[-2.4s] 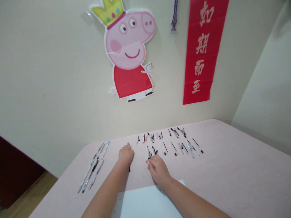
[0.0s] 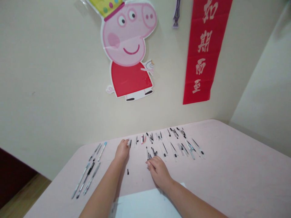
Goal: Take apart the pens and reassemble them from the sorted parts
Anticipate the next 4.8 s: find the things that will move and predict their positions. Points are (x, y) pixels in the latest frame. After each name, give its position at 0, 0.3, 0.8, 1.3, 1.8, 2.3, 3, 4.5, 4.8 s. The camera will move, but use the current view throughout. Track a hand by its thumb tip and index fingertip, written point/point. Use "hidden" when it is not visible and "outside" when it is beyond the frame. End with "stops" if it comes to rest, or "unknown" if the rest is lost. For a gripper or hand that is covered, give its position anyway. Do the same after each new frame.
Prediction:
clear pen with grey grip: (92, 179) (92, 179) (92, 179) (92, 179) (92, 179) (92, 179) (97, 168) (141, 176) (141, 177)
left hand: (127, 146)/(130, 141) (126, 148)/(128, 145) (129, 168)/(131, 169) (127, 148)/(129, 146) (126, 155)/(128, 152) (125, 176)/(127, 176) (102, 176)/(100, 173) (135, 182)/(140, 179) (136, 183)/(140, 179)
right hand: (149, 162)/(146, 167) (149, 163)/(146, 167) (148, 163)/(146, 167) (149, 163)/(146, 167) (149, 163)/(146, 168) (144, 174)/(141, 177) (145, 181)/(143, 185) (145, 169)/(150, 178) (144, 172)/(150, 181)

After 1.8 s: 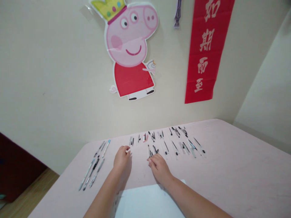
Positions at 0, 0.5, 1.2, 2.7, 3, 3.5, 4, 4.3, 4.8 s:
clear pen with grey grip: (97, 173) (97, 173) (101, 164) (142, 172) (142, 173) stops
left hand: (128, 152)/(130, 149) (127, 171)/(129, 171) (106, 170)/(104, 168) (137, 176)/(141, 175) (138, 177)/(142, 175) (138, 178)/(139, 180) stops
right hand: (150, 160)/(147, 164) (145, 169)/(143, 172) (146, 176)/(144, 181) (146, 165)/(151, 174) (146, 168)/(151, 176) (146, 170)/(148, 176) (145, 172)/(146, 172) (145, 169)/(150, 177) (146, 173)/(147, 174)

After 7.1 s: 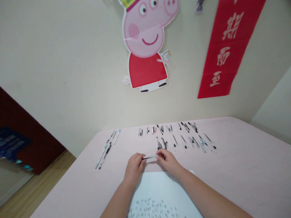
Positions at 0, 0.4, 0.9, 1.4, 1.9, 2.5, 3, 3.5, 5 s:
clear pen with grey grip: (151, 157) (148, 156) (144, 155) (145, 157) (145, 157) (145, 156) (150, 161) stops
left hand: (145, 159)/(147, 158) (143, 158)/(145, 158) (139, 158)/(141, 158) (141, 159)/(144, 159) (142, 159)/(145, 159) (142, 158)/(145, 158) (147, 164)/(151, 163) (142, 160)/(145, 156) (137, 162)/(139, 162)
right hand: (157, 157)/(157, 157) (159, 154)/(158, 154) (159, 156)/(158, 156) (158, 160)/(155, 157) (158, 158)/(156, 159) (158, 162)/(155, 161) (154, 162)/(152, 162) (157, 158)/(155, 159) (155, 162)/(154, 162)

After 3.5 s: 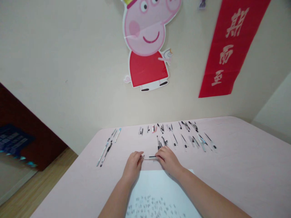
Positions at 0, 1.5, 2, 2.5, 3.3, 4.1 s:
left hand: (143, 158)/(145, 154) (138, 160)/(139, 160) (140, 160)/(142, 160) (139, 159)/(140, 158) (144, 162)/(146, 163) (146, 163)/(151, 162)

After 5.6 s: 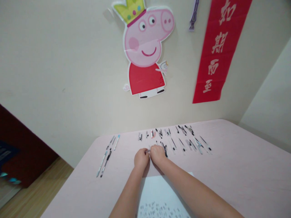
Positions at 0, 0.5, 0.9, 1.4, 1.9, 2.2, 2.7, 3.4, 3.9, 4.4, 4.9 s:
clear pen with black grip: (106, 162) (106, 162) (106, 162) (106, 162) (106, 162) (106, 162) (106, 162) (106, 162) (109, 154) (112, 154) (143, 157)
left hand: (147, 152)/(148, 152) (146, 149)/(146, 151) (148, 148)/(148, 149) (146, 149)/(145, 150) (146, 156)/(149, 150) (146, 156)/(150, 150) (148, 154)/(152, 149) (128, 157)/(125, 151) (107, 158)/(107, 156) (108, 157)/(109, 153) (139, 162)/(144, 156)

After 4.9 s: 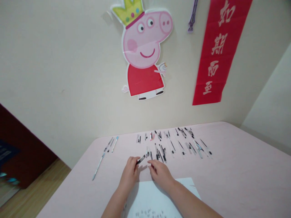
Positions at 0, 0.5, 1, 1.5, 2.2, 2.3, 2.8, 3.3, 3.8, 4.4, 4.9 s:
clear pen with black grip: (140, 160) (141, 169) (141, 171) (140, 172) (138, 168) (138, 168) (139, 168) (143, 170) stops
left hand: (136, 166)/(141, 159) (145, 171)/(149, 169) (144, 171)/(147, 173) (146, 171)/(147, 173) (140, 168)/(140, 169) (140, 168)/(140, 169) (138, 170)/(141, 170) (143, 172)/(147, 173) stops
right hand: (150, 166)/(147, 163) (150, 165)/(146, 166) (149, 170)/(146, 170) (149, 170)/(146, 170) (151, 166)/(149, 167) (151, 167)/(150, 168) (150, 170)/(148, 164) (147, 169)/(148, 173) (148, 171)/(147, 170) stops

